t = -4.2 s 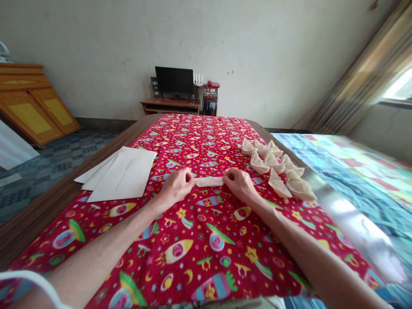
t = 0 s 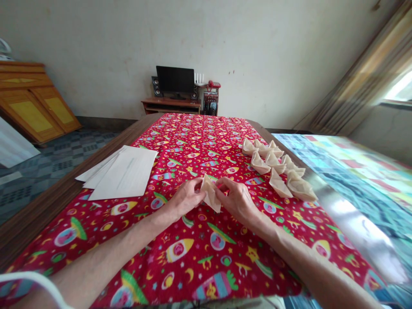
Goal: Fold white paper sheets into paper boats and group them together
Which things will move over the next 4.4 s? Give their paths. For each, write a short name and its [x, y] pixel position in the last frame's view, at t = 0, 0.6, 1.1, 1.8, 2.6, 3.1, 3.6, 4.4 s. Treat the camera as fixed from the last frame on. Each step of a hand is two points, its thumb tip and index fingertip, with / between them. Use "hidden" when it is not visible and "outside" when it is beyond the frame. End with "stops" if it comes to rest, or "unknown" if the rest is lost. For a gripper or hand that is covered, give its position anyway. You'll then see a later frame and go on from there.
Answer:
folded white paper boat: [210, 192] [211, 192] [216, 191] [222, 195] [290, 184] [291, 183] [298, 186] [298, 186]
left hand: [207, 193]/[212, 185] [212, 192]/[214, 188] [215, 189]/[215, 189] [215, 192]/[218, 188] [215, 200]/[218, 198] stops
right hand: [216, 190]/[214, 188] [220, 189]/[217, 186] [221, 189]/[218, 194] [229, 192]/[223, 197] [292, 177]/[286, 179] [286, 173]/[283, 176] [286, 181]/[283, 185] [282, 180]/[280, 184]

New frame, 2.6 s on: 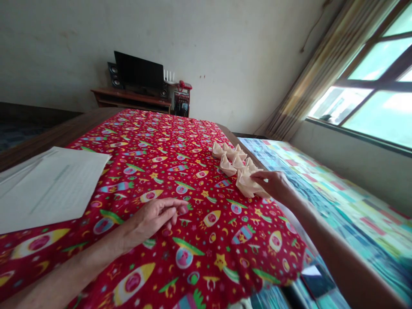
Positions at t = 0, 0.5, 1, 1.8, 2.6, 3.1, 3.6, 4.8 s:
white paper sheet: [50, 186] [50, 186] [50, 186] [50, 186] [50, 186] [50, 186] hidden [176, 186]
left hand: [182, 209]/[187, 206] [182, 210]/[187, 206] [180, 210]/[187, 207] [182, 211]/[187, 207] [102, 195]/[105, 181] [65, 213]/[75, 193] unknown
right hand: [253, 178]/[249, 180] [249, 174]/[247, 177] [249, 181]/[247, 185] [246, 180]/[245, 184] [174, 227]/[181, 228] [174, 227]/[181, 228] [174, 227]/[182, 227] [186, 211]/[182, 215]

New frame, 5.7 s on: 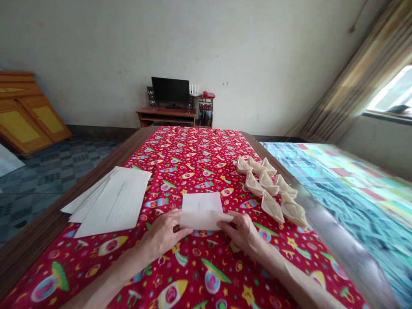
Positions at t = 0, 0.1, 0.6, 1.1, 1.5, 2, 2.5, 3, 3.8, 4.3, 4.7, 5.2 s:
white paper sheet: [203, 213] [203, 214] [203, 206] [203, 207] [203, 208] [203, 208] [202, 207] [203, 208] [202, 209] [203, 207] [203, 204] [207, 209]
left hand: [193, 227]/[191, 226] [192, 224]/[190, 230] [188, 213]/[180, 219] [198, 219]/[208, 208] [204, 236]/[215, 220] [203, 234]/[215, 220] [205, 236]/[216, 223] [199, 236]/[211, 223] [174, 239]/[188, 226] [192, 219]/[202, 212] [187, 213]/[198, 201] [196, 222]/[203, 221]
right hand: [220, 223]/[227, 233] [220, 222]/[229, 234] [218, 208]/[224, 218] [216, 206]/[223, 214] [217, 206]/[224, 214] [217, 204]/[223, 212] [218, 218]/[212, 204] [217, 245]/[213, 221] [225, 239]/[218, 223] [208, 225]/[203, 222] [208, 219]/[206, 218] [221, 209]/[217, 212]

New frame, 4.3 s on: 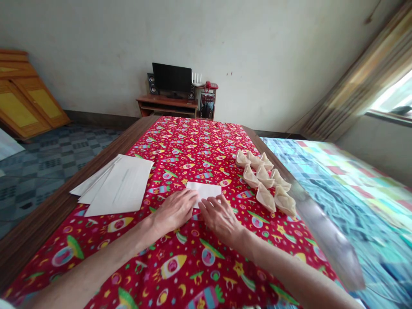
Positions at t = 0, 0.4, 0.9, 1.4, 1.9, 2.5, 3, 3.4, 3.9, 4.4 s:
left hand: [192, 206]/[201, 200] [187, 200]/[198, 190] [196, 208]/[202, 208] [195, 200]/[197, 202] [194, 197]/[188, 203] [196, 199]/[203, 194] [205, 217]/[214, 205] [205, 217]/[214, 203] [189, 219]/[200, 207] [187, 217]/[198, 205]
right hand: [207, 211]/[202, 209] [206, 206]/[205, 205] [219, 198]/[215, 200] [219, 207]/[216, 212] [219, 201]/[222, 209] [218, 201]/[221, 207] [219, 201]/[221, 206] [214, 222]/[207, 206] [223, 222]/[213, 210] [217, 202]/[222, 202]

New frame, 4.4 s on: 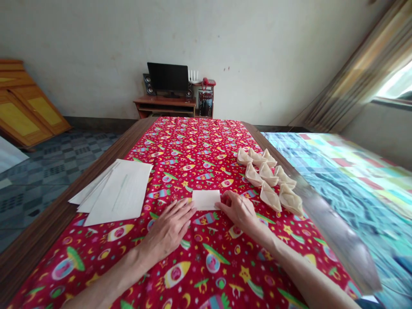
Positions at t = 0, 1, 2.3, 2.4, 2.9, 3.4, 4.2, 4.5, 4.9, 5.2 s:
left hand: [188, 221]/[200, 208] [199, 219]/[205, 217] [199, 208]/[195, 214] [199, 209]/[195, 213] [200, 213]/[210, 210] [193, 222]/[209, 213] [184, 224]/[196, 219] [196, 221]/[206, 215] [195, 207]/[204, 203] [196, 200]/[206, 198]
right hand: [219, 203]/[224, 203] [212, 218]/[214, 221] [216, 215]/[214, 218] [216, 218]/[213, 219] [217, 226]/[213, 216] [215, 225]/[212, 217] [220, 225]/[217, 221] [230, 208]/[220, 198] [224, 207]/[218, 204] [217, 224]/[214, 224]

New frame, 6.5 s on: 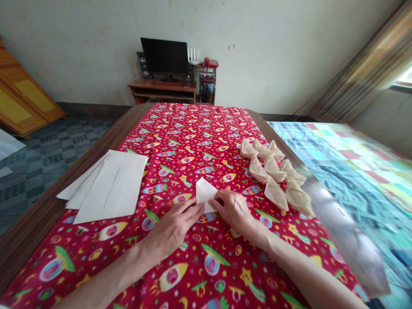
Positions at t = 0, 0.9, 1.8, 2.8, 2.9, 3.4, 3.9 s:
left hand: [190, 221]/[206, 210] [191, 224]/[208, 214] [197, 220]/[207, 215] [206, 203]/[212, 179] [206, 202]/[209, 179] [206, 201]/[208, 183] [200, 197]/[200, 176]
right hand: [212, 200]/[217, 204] [213, 215]/[203, 204] [226, 221]/[220, 214] [222, 189]/[221, 191] [218, 185]/[217, 187] [218, 187]/[213, 181] [213, 188]/[213, 189]

